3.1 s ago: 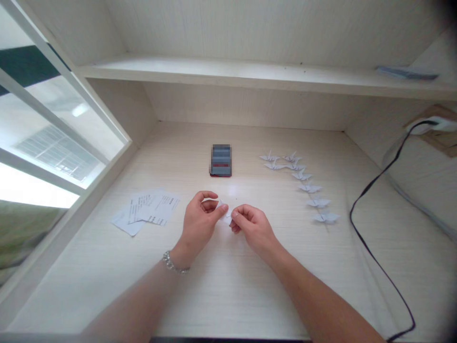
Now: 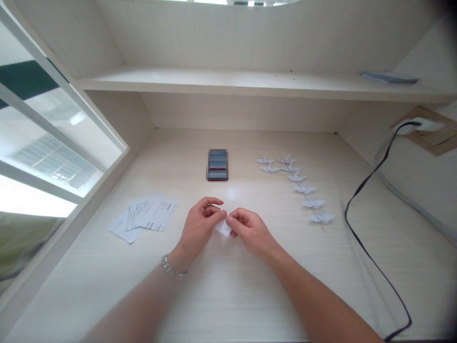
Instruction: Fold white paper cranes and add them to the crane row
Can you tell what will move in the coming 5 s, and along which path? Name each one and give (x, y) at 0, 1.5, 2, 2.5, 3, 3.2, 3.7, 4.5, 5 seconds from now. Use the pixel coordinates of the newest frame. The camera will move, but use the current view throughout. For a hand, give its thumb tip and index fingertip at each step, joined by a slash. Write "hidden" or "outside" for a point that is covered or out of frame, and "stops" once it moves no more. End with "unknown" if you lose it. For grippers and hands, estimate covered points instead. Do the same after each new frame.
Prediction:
small folded white paper: (224, 228) (220, 219) (228, 222) (236, 225) (228, 218) (228, 219) (228, 221) stops
left hand: (226, 212)/(222, 203) (221, 207)/(211, 199) (227, 215)/(226, 213) (218, 223)/(221, 227) (226, 211)/(226, 209) (226, 211)/(226, 209) (229, 214)/(228, 213) stops
right hand: (229, 219)/(229, 226) (232, 224)/(232, 226) (233, 218)/(233, 222) (243, 217)/(243, 220) (235, 217)/(232, 221) (235, 218)/(232, 219) (235, 221)/(230, 219) (234, 220)/(229, 223) (235, 220)/(230, 224)

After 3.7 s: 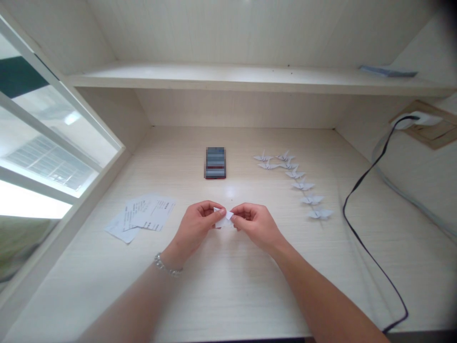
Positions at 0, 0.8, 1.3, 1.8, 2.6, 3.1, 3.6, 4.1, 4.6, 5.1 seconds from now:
left hand: (226, 212)/(226, 211) (225, 213)/(225, 213) (225, 214)/(223, 211) (224, 211)/(222, 209) (224, 213)/(223, 204) (222, 208)/(223, 203) (221, 210)/(219, 201) (223, 211)/(218, 205) (225, 211)/(217, 203) (223, 211)/(217, 200)

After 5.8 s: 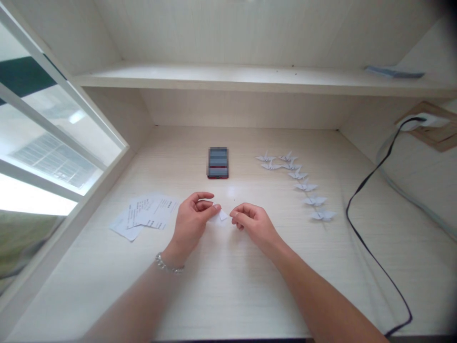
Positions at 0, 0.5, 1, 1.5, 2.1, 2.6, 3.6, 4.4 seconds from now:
small folded white paper: (219, 216) (224, 216) (227, 216) (234, 214) (230, 211) (229, 216) (233, 217) (235, 222)
left hand: (221, 207)/(213, 197) (223, 208)/(217, 198) (224, 207)/(219, 196) (215, 208)/(217, 212) (232, 217)/(231, 214) (234, 215)/(234, 213) (230, 220)/(235, 219) (234, 223)/(237, 223)
right hand: (234, 216)/(233, 219) (234, 218)/(233, 221) (235, 212)/(235, 218) (241, 210)/(241, 217) (237, 208)/(235, 206) (235, 214)/(235, 213) (238, 214)/(236, 211) (237, 215)/(235, 217)

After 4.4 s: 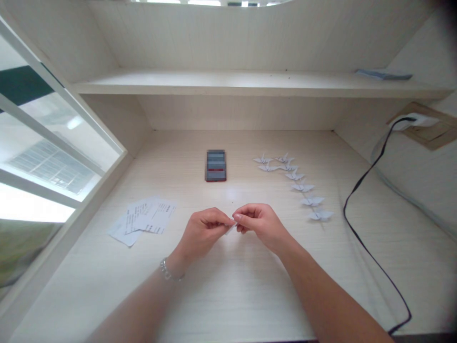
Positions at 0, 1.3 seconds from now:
left hand: (232, 226)/(235, 226) (228, 217)/(228, 208)

